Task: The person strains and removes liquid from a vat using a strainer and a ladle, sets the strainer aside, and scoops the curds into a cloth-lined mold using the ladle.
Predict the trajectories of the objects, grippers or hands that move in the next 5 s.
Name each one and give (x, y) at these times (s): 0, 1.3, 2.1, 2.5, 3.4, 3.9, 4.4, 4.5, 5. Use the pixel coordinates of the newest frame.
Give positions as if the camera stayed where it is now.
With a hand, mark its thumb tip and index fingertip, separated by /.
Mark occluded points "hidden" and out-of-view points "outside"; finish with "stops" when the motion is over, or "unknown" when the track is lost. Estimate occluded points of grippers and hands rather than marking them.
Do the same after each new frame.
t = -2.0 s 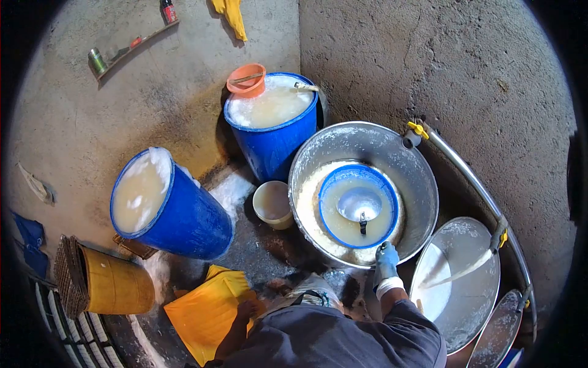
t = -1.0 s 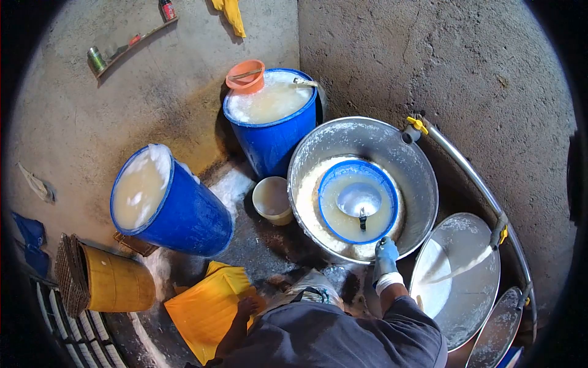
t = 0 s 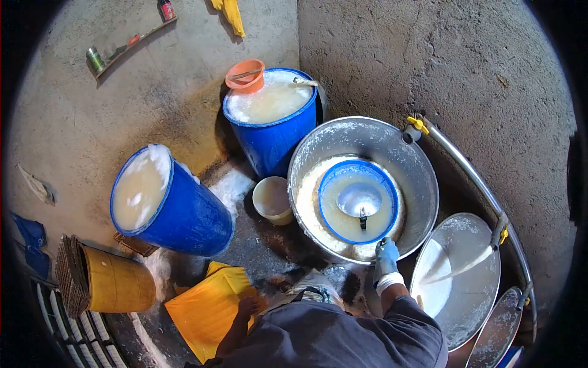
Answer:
metal ladle with black handle: (359, 200) (359, 200) (359, 200) (359, 200) (365, 189) (364, 191) (371, 170) (371, 168) (396, 181)
left hand: (248, 296)/(255, 297) (249, 297)/(255, 297) (253, 298)/(257, 298) (260, 290)/(262, 290) (285, 243)/(285, 247) (295, 237)/(293, 243) (295, 232)/(293, 237) stops
right hand: (381, 243)/(385, 241) (381, 243)/(384, 241) (382, 243)/(385, 241) (380, 242)/(384, 239) (366, 217)/(372, 214) (365, 213)/(367, 215) (380, 190)/(381, 192) (386, 190)/(387, 191) (393, 203)/(395, 203)

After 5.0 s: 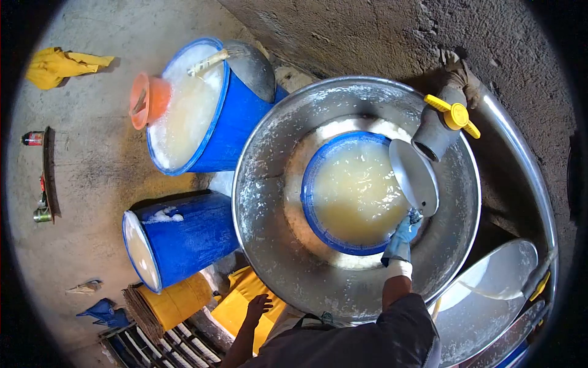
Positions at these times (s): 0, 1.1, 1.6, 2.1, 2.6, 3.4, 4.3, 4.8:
metal ladle with black handle: (413, 178) (308, 250) (220, 306) (243, 268) (408, 196) (345, 208) (201, 312) (357, 244)
left hand: (265, 297)/(269, 296) (261, 308)/(266, 305) (263, 324)/(266, 322) (251, 324)/(255, 323) (257, 311)/(262, 309) (256, 307)/(261, 306) (264, 331)/(268, 329) (254, 319)/(258, 317)
right hand: (409, 211)/(413, 208) (343, 285)/(345, 286) (259, 333)/(262, 335) (283, 299)/(286, 298) (404, 228)/(406, 223) (354, 248)/(359, 249) (242, 337)/(245, 343) (355, 274)/(356, 276)

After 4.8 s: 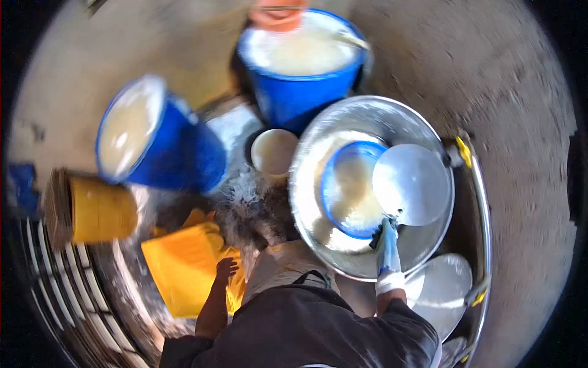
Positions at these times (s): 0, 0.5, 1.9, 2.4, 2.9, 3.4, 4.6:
metal ladle with black handle: (411, 185) (408, 188) (257, 220) (166, 279) (222, 143) (415, 192) (350, 181)
left hand: (229, 259)/(233, 258) (264, 238)/(266, 240) (228, 291)/(232, 289) (223, 318)/(227, 316) (223, 297)/(226, 297) (251, 235)/(254, 236) (245, 256)/(248, 256)
right hand: (385, 218)/(383, 222) (398, 208)/(397, 207) (293, 264)/(296, 267) (194, 288)/(196, 291) (238, 194)/(243, 196) (403, 215)/(401, 218) (356, 222)/(356, 226)

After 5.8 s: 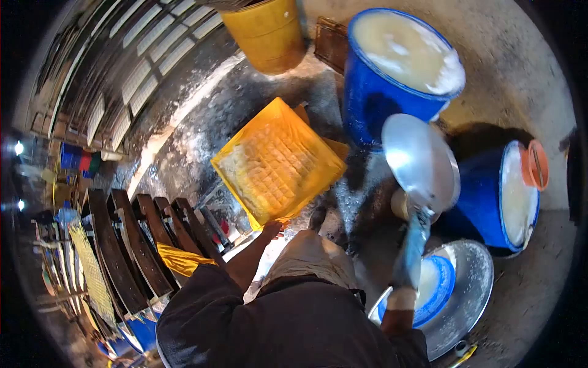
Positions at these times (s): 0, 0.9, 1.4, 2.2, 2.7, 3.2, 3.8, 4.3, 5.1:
metal ladle with black handle: (421, 165) (426, 322) (429, 294) (467, 259) (440, 321) (433, 313) (444, 292) (463, 252) (429, 328)
left hand: (282, 223)/(284, 226) (403, 256)/(398, 254) (404, 250)/(399, 248) (332, 222)/(329, 222) (375, 234)/(373, 235) (398, 253)/(394, 252) (374, 240)/(371, 241) (325, 213)/(326, 217) (433, 275)/(433, 268)
right hand: (418, 215)/(416, 212) (410, 324)/(409, 324) (410, 302)/(407, 304) (435, 292)/(431, 295) (420, 333)/(417, 335) (417, 321)/(414, 320) (418, 308)/(415, 310) (426, 284)/(424, 286) (409, 329)/(407, 329)

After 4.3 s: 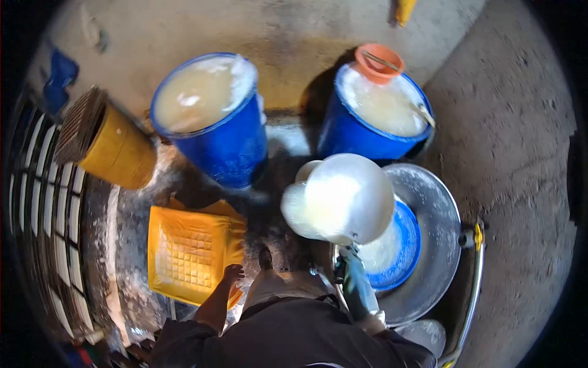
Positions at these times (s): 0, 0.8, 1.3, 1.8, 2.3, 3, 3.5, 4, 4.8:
metal ladle with black handle: (350, 200) (423, 255) (415, 239) (397, 258) (377, 248) (412, 232) (271, 207) (179, 240) (333, 182)
blue plastic strainer: (384, 247) (384, 240) (375, 246) (378, 244) (386, 245) (382, 252) (397, 238) (341, 200) (288, 159)
left hand: (237, 264)/(243, 266) (371, 226)/(366, 221) (358, 239)/(352, 236) (358, 236)/(356, 235) (362, 237)/(363, 236) (362, 245)/(358, 246) (335, 265)/(333, 263) (273, 253)/(276, 255) (249, 220)/(252, 213)
right hand: (342, 251)/(342, 254) (405, 273)/(404, 274) (418, 260)/(422, 262) (403, 279)/(404, 284) (374, 276)/(373, 280) (402, 279)/(399, 283) (302, 252)/(303, 256) (211, 251)/(214, 252) (339, 236)/(339, 225)

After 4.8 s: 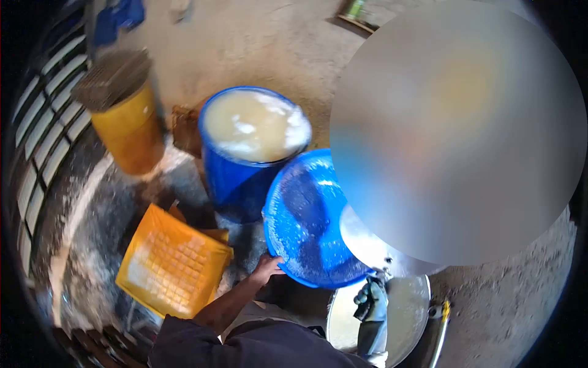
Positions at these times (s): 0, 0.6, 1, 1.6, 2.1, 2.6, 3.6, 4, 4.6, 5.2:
metal ladle with black handle: (379, 248) (393, 365) outside (418, 351) (382, 323) (356, 324) (366, 308) (309, 297) (161, 274) (333, 215)
blue plastic strainer: (322, 219) (346, 141) stops
left hand: (285, 261)/(286, 256) (334, 169)/(335, 164) (340, 159)/(333, 163) (322, 207)/(320, 210) (264, 297)/(259, 297) (271, 314)/(260, 315) (247, 323)/(246, 322) (207, 331)/(205, 329) (184, 327)/(170, 320) (186, 318)/(172, 311)
right hand: (375, 286)/(373, 279) (365, 361)/(363, 361) outside (379, 351)/(377, 353) (363, 339)/(360, 341) (356, 342)/(352, 346) (370, 340)/(372, 342) (327, 337)/(333, 339) (184, 297)/(188, 300) (317, 250)/(316, 251)

